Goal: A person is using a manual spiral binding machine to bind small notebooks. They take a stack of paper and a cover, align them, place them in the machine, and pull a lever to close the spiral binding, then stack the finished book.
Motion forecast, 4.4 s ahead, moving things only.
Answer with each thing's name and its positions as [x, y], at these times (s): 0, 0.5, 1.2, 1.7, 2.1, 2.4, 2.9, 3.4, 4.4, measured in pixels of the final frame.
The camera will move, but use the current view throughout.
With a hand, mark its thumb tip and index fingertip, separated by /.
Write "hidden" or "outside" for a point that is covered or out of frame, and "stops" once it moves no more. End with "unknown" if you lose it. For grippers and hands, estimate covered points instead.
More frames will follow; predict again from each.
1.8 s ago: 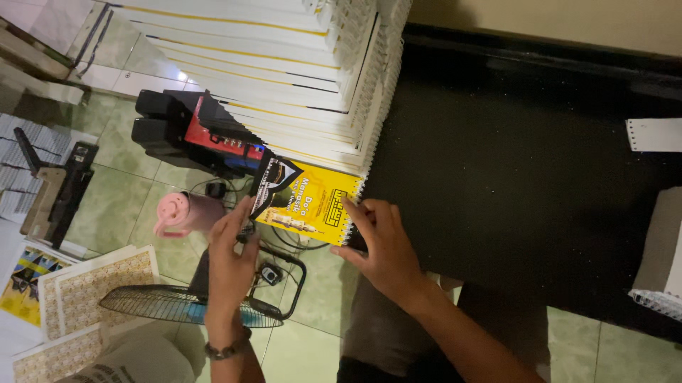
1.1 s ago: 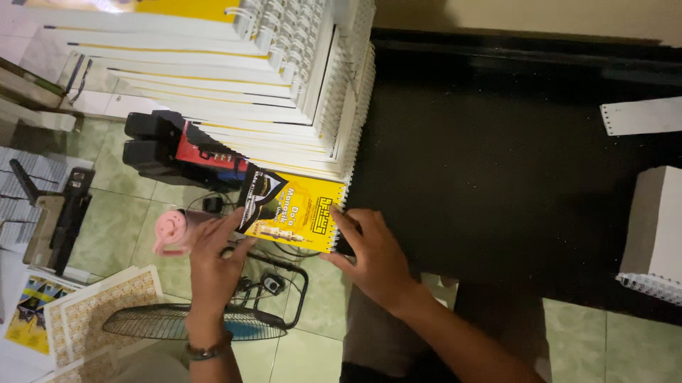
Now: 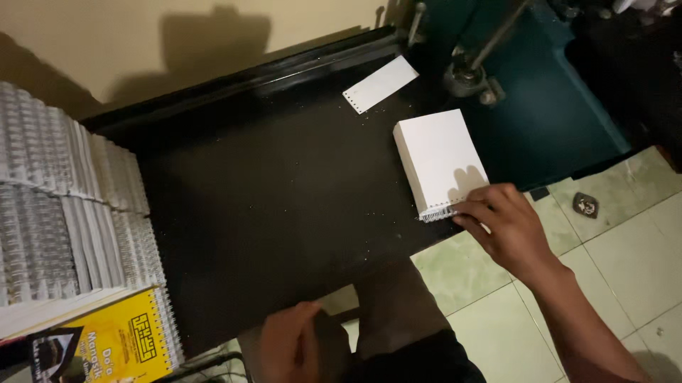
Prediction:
spiral notebook with yellow cover and white pages: [444, 162] [415, 144] [351, 257] [349, 262] [332, 224] [321, 224] [316, 226] [311, 227] [291, 130]
left hand: [307, 323]/[322, 306] [275, 316]/[275, 306] [286, 300]/[281, 282] [298, 294]/[290, 275] [287, 276]/[279, 256] [278, 271]/[268, 256] [297, 283]/[253, 256] [294, 285]/[239, 258] [277, 173]/[231, 145]
right hand: [457, 219]/[457, 204] [459, 199]/[450, 201] [346, 283]/[319, 245] [345, 286]/[327, 256] [315, 195]/[303, 174] [296, 185]/[296, 172] [320, 254]/[339, 202] [317, 284]/[343, 216] [306, 169]/[315, 130]

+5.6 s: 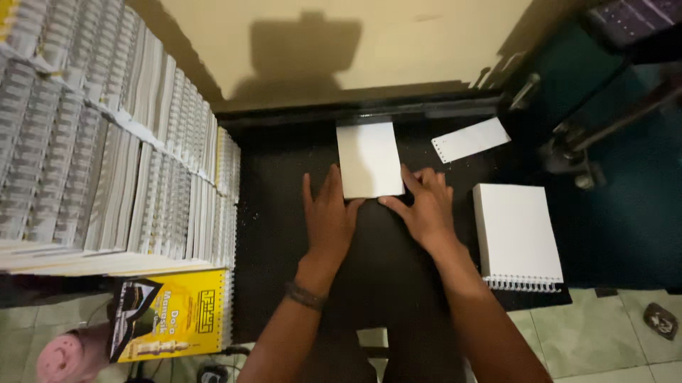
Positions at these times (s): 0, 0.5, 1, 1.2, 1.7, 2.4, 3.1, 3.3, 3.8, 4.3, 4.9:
spiral notebook with yellow cover and white pages: [370, 160] [372, 158] [370, 157] [371, 159] [371, 157] [366, 184] [379, 209] [379, 208] [373, 193] [364, 206] [364, 206]
left hand: [362, 194]/[336, 163] [364, 194]/[338, 162] [364, 196]/[335, 162] [364, 197]/[335, 163] [363, 196]/[332, 161] [339, 185]/[317, 173] [348, 204]/[345, 190] [353, 209]/[348, 194] [363, 202]/[354, 184] [340, 191]/[323, 167] [351, 192]/[338, 172]
right hand: [381, 197]/[401, 165] [382, 197]/[402, 166] [382, 197]/[403, 166] [381, 196]/[401, 166] [382, 198]/[401, 167] [400, 176]/[405, 173] [407, 200]/[403, 183] [402, 202]/[403, 187] [373, 217]/[381, 175] [387, 185]/[400, 155] [371, 193]/[372, 173]

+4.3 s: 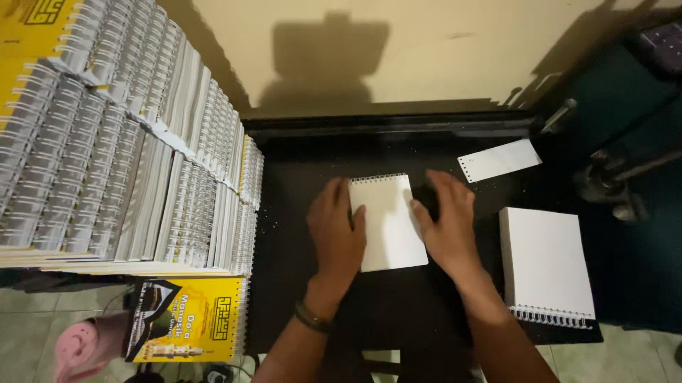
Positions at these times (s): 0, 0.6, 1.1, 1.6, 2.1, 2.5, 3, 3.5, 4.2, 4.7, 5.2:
spiral notebook with yellow cover and white pages: [387, 222] [386, 222] [387, 225] [395, 174] [397, 175] [396, 179] [401, 206] [403, 221] [397, 197] [402, 202] [395, 198]
left hand: [363, 205]/[346, 180] [374, 207]/[361, 185] [384, 251]/[351, 209] [383, 212]/[358, 171] [387, 213]/[358, 176] [383, 204]/[348, 182] [369, 202]/[345, 173] [378, 215]/[376, 201] [388, 216]/[384, 198] [397, 218]/[386, 191] [378, 209]/[373, 184]
right hand: [411, 203]/[427, 173] [394, 209]/[396, 189] [404, 232]/[415, 206] [402, 216]/[425, 182] [402, 214]/[427, 180] [410, 210]/[425, 190] [441, 204]/[452, 181] [420, 227]/[422, 210] [402, 223]/[421, 171] [395, 221]/[428, 167] [423, 201]/[457, 159]

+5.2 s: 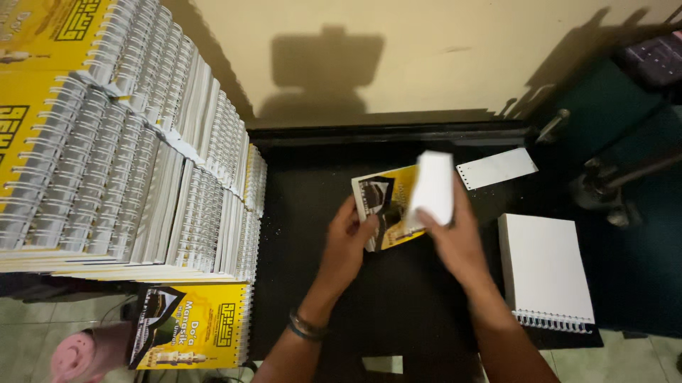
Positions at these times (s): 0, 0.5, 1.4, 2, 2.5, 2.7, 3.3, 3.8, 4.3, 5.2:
spiral notebook with yellow cover and white pages: [396, 206] [368, 185] [388, 213] [383, 207] [379, 247] [269, 327] [186, 328] [191, 323] [190, 323] [195, 318]
left hand: [380, 216]/[375, 192] [344, 204]/[329, 178] [369, 218]/[355, 205] [352, 218]/[345, 194] [314, 279]/[319, 253] [208, 360]/[210, 335] [126, 346]/[126, 325] [125, 346]/[128, 324] [156, 371]/[126, 328] [163, 360]/[138, 330]
right hand: [423, 208]/[456, 168] [409, 230]/[406, 220] [424, 217]/[426, 198] [420, 214]/[423, 200] [415, 247]/[415, 217] [329, 304]/[338, 282] outside/[219, 311] [230, 370]/[231, 300] [232, 367]/[240, 292] [235, 365]/[248, 291]

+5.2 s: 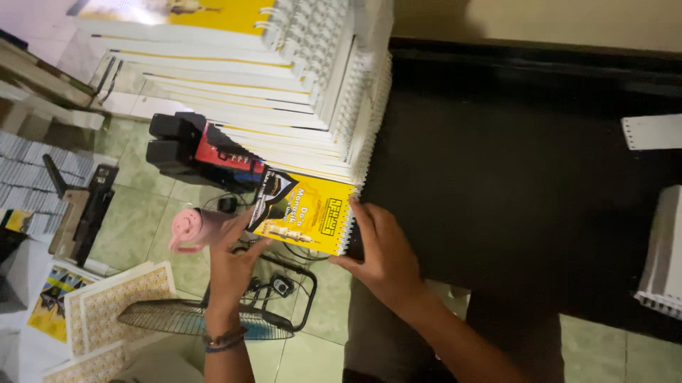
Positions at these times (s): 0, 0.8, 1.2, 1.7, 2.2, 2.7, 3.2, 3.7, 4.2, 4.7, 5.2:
spiral notebook with white pages: [675, 255] outside outside [538, 272] [532, 272] [531, 251] [522, 208] stops
left hand: [271, 238]/[255, 207] [428, 319]/[454, 313] [495, 316]/[526, 318] [543, 302]/[541, 266] [527, 291]/[522, 261] [505, 263]/[505, 237] [485, 231]/[476, 202] [501, 253]/[483, 209] [508, 191]/[506, 165] [520, 184]/[510, 153] [510, 258]/[488, 194]
right hand: [332, 258]/[354, 198] outside outside [598, 311]/[580, 294] [592, 298]/[580, 261] [610, 264]/[606, 228] [582, 171]/[590, 147] [537, 258]/[592, 222] [534, 207]/[550, 173] [531, 193]/[546, 160] [525, 257]/[569, 211]

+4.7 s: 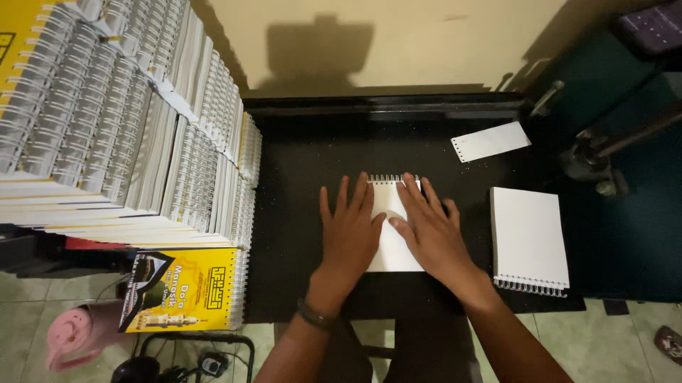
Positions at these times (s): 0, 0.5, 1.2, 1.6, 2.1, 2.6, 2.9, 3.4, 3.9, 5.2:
spiral notebook with white pages: [393, 223] [395, 225] [408, 154] [409, 156] [409, 155] [409, 154] [408, 157] [410, 156] [409, 158] [404, 174]
left hand: [383, 212]/[370, 186] [393, 278]/[360, 225] [405, 195]/[373, 150] [403, 192]/[375, 153] [402, 192]/[373, 148] [402, 194]/[373, 150] [402, 193]/[373, 151] [402, 194]/[371, 152] [405, 199]/[368, 153] [388, 172]/[368, 152]
right hand: [391, 218]/[399, 187] [405, 274]/[430, 224] [416, 195]/[441, 161] [419, 195]/[437, 158] [420, 194]/[438, 159] [421, 195]/[438, 160] [421, 196]/[437, 161] [423, 195]/[438, 160] [425, 188]/[436, 164] [432, 177]/[437, 156]

